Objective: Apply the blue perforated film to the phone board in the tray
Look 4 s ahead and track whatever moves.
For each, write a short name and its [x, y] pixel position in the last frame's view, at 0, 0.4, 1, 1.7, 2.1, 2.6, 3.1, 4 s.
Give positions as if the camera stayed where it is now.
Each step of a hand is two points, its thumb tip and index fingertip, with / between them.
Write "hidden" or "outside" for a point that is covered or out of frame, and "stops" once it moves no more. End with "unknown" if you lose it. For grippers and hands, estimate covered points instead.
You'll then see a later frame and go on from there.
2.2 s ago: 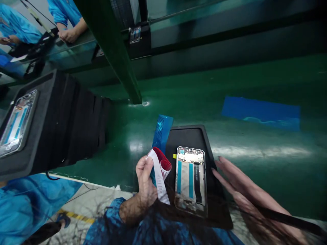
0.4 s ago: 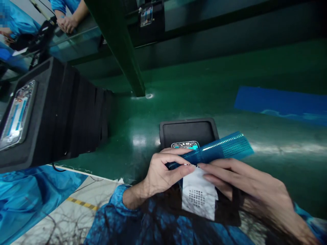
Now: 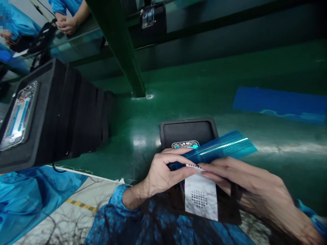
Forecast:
blue perforated film strip: [214, 151] [217, 152] [222, 156] [240, 162] [215, 157] [211, 154] [208, 150] [206, 152]
white sheet of dot stickers: [201, 193] [210, 199] [214, 198] [208, 194] [200, 192] [200, 188] [198, 183] [198, 183]
black tweezers: [235, 191] [239, 180] [252, 197] [242, 214] [240, 185] [247, 179] [249, 169] [247, 173]
left hand: [199, 170]/[198, 168] [204, 177]/[205, 174] [207, 183]/[202, 178] [203, 182]/[205, 187] [202, 178]/[199, 176] [198, 170]/[196, 168] [197, 168]/[196, 166] [196, 168]/[196, 166]
right hand: [210, 177]/[197, 167] [214, 170]/[206, 175] [213, 180]/[210, 179] [218, 188]/[205, 178] [208, 178]/[206, 170] [213, 172]/[208, 165] [221, 163]/[206, 155] [216, 160]/[207, 155]

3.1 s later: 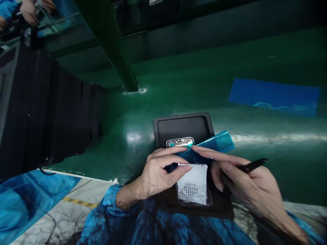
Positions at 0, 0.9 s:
right hand: [217, 162]/[201, 154] [211, 158]/[202, 154]

